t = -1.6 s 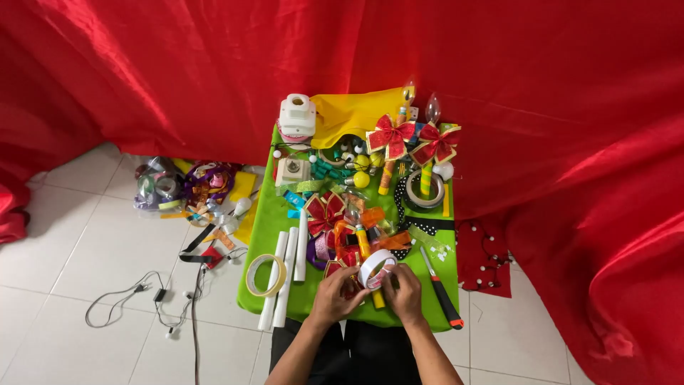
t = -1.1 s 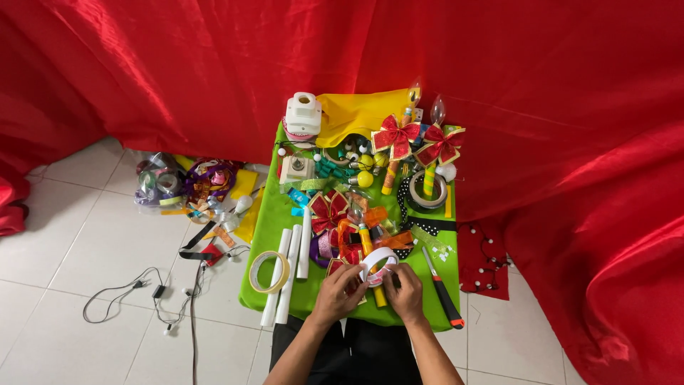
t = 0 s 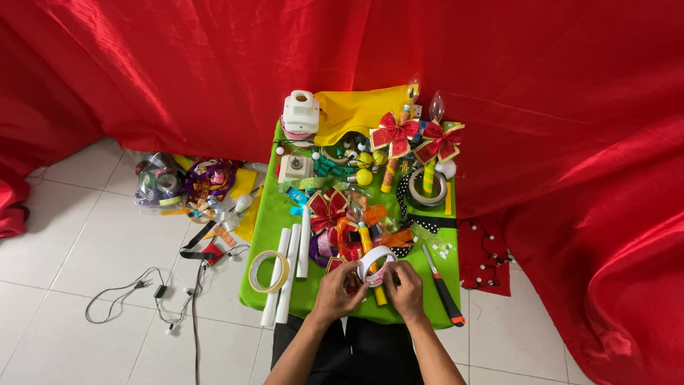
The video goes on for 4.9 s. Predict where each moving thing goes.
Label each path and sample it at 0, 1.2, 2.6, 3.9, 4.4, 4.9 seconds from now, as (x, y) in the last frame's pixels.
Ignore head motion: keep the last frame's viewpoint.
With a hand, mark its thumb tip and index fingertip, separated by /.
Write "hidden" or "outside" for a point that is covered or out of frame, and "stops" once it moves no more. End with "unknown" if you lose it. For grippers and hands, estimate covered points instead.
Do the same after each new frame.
left hand: (365, 283)/(359, 262) (366, 283)/(362, 264) (366, 282)/(364, 265) (354, 273)/(353, 250) (356, 279)/(359, 262) (356, 274)/(355, 264)
right hand: (383, 269)/(386, 265) (383, 269)/(386, 265) (383, 269)/(386, 265) (376, 298)/(379, 279) (377, 298)/(386, 291) (375, 298)/(383, 292)

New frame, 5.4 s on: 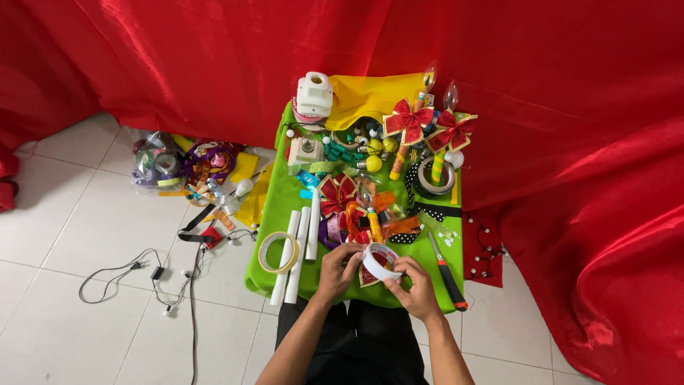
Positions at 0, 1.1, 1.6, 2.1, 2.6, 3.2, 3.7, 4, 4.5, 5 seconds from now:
white tape roll: (383, 263) (388, 298) (372, 267) (364, 262) (367, 257) (366, 255) (371, 262) stops
knife with black and orange handle: (446, 272) (446, 272) (448, 270) (474, 268) (446, 291) (426, 303) stops
left hand: (362, 255)/(365, 249) (380, 315)/(381, 301) (378, 290)/(376, 274) (371, 285)/(373, 268) (361, 271)/(373, 267) (368, 275)/(375, 269) (376, 290)/(382, 277) (371, 286)/(380, 277) (375, 290)/(381, 276) (379, 294)/(385, 281)
right hand: (384, 282)/(391, 277) (412, 298)/(404, 281) (444, 281)/(451, 270) (471, 278)/(471, 265) (441, 303)/(438, 286) (424, 318)/(425, 300) stops

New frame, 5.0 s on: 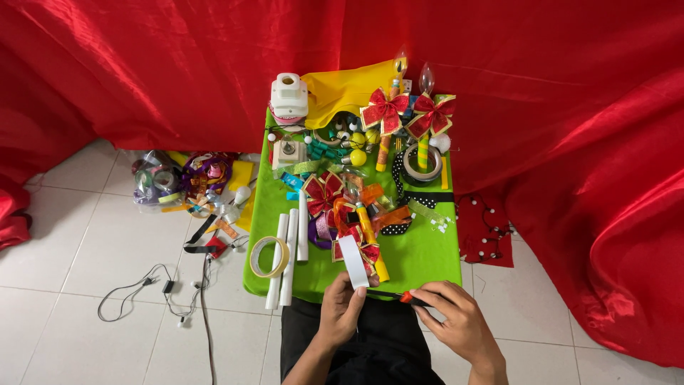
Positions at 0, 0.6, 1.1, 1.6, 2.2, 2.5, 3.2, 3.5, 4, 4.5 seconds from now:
knife with black and orange handle: (408, 297) (403, 296) (400, 293) (400, 291) (396, 289) (393, 289) (396, 289) (399, 289) (396, 287) (401, 283)
right hand: (418, 311)/(413, 294) (414, 310)/(407, 293) (411, 305)/(405, 291) (409, 300)/(404, 289) (407, 295)/(401, 286) (403, 296)/(396, 288) (406, 297)/(401, 288) (409, 297)/(405, 289) (407, 295)/(402, 287) (408, 295)/(404, 281)

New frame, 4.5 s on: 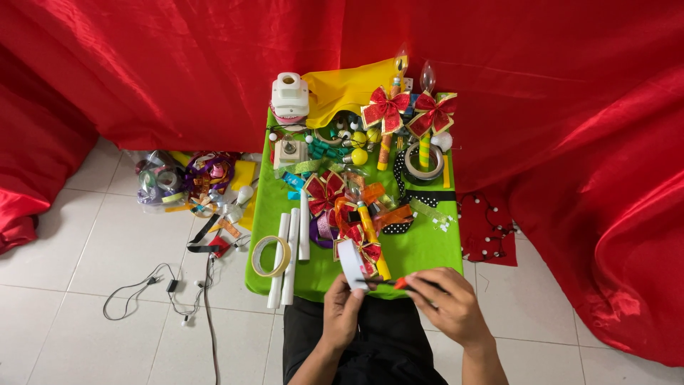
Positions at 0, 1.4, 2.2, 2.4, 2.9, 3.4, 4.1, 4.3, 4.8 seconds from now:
white tape roll: (352, 265) (389, 303) (424, 255) (419, 253) (416, 251) (411, 252) (408, 256) (409, 255) (406, 260)
knife with black and orange handle: (403, 283) (432, 249) stops
left hand: (362, 291)/(367, 278) (386, 322)/(394, 312) (344, 265)/(343, 256) (347, 266)/(345, 257) (346, 266)/(344, 257) (343, 263)/(344, 255) (342, 263)/(342, 255) (342, 262)/(342, 255) (346, 265)/(345, 262)
right hand: (410, 296)/(406, 281) (399, 304)/(391, 279) (436, 260)/(447, 251) (432, 256)/(442, 249) (428, 254)/(440, 247) (419, 260)/(430, 250) (414, 270)/(424, 259) (413, 271)/(423, 260) (410, 277)/(421, 266)

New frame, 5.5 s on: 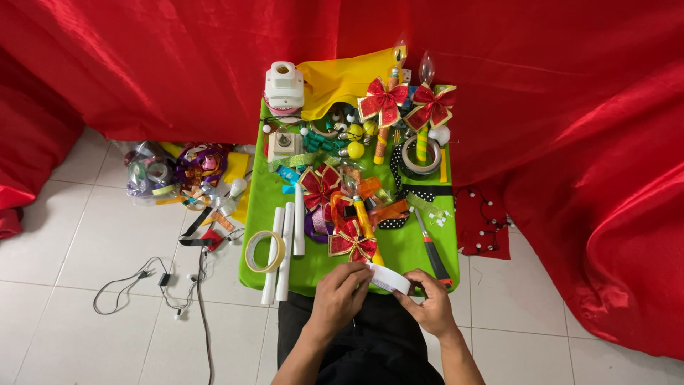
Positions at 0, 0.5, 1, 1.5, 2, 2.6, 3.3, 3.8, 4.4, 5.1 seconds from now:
white tape roll: (389, 279) (389, 278) (374, 280) (256, 197) (263, 194) stops
yellow masking tape roll: (265, 251) (265, 251) (265, 251) (265, 251) (265, 251) (265, 251) (265, 251) (265, 251) (262, 251) (364, 292)
left hand: (369, 279)/(369, 270) (370, 285)/(371, 274) (357, 283)/(358, 261) (252, 212)/(241, 198) (266, 212)/(252, 194) (304, 237)/(295, 217) (350, 251)/(350, 241) (344, 246)/(347, 243) (281, 261)/(273, 251) (344, 311)/(350, 289)
right hand: (394, 295)/(401, 283) (397, 291)/(402, 278) (388, 286)/(386, 276) (402, 256)/(397, 249) (396, 258)/(393, 254) (397, 255)/(396, 250) (388, 243)/(387, 238) (380, 237)/(379, 233) (391, 240)/(381, 238) (384, 294)/(376, 269)

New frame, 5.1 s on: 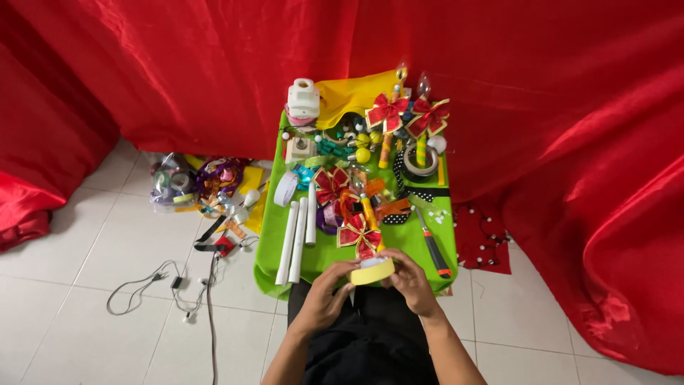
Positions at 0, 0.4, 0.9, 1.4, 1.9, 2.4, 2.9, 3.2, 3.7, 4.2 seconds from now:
yellow masking tape roll: (371, 271) (381, 282) (375, 282) stops
left hand: (353, 289)/(358, 267) (365, 297)/(361, 279) (360, 289)/(354, 282) (355, 288)/(352, 286) (357, 288)/(353, 284) (357, 286)/(351, 283) (357, 285)/(353, 282) (354, 282)/(353, 279) (350, 284)/(348, 274) (350, 280)/(348, 280)
right hand: (388, 277)/(382, 255) (397, 292)/(394, 271) (387, 302)/(388, 282) (383, 302)/(385, 283) (384, 303)/(386, 283) (381, 303)/(385, 283) (380, 303)/(385, 284) (375, 305)/(383, 288) stops

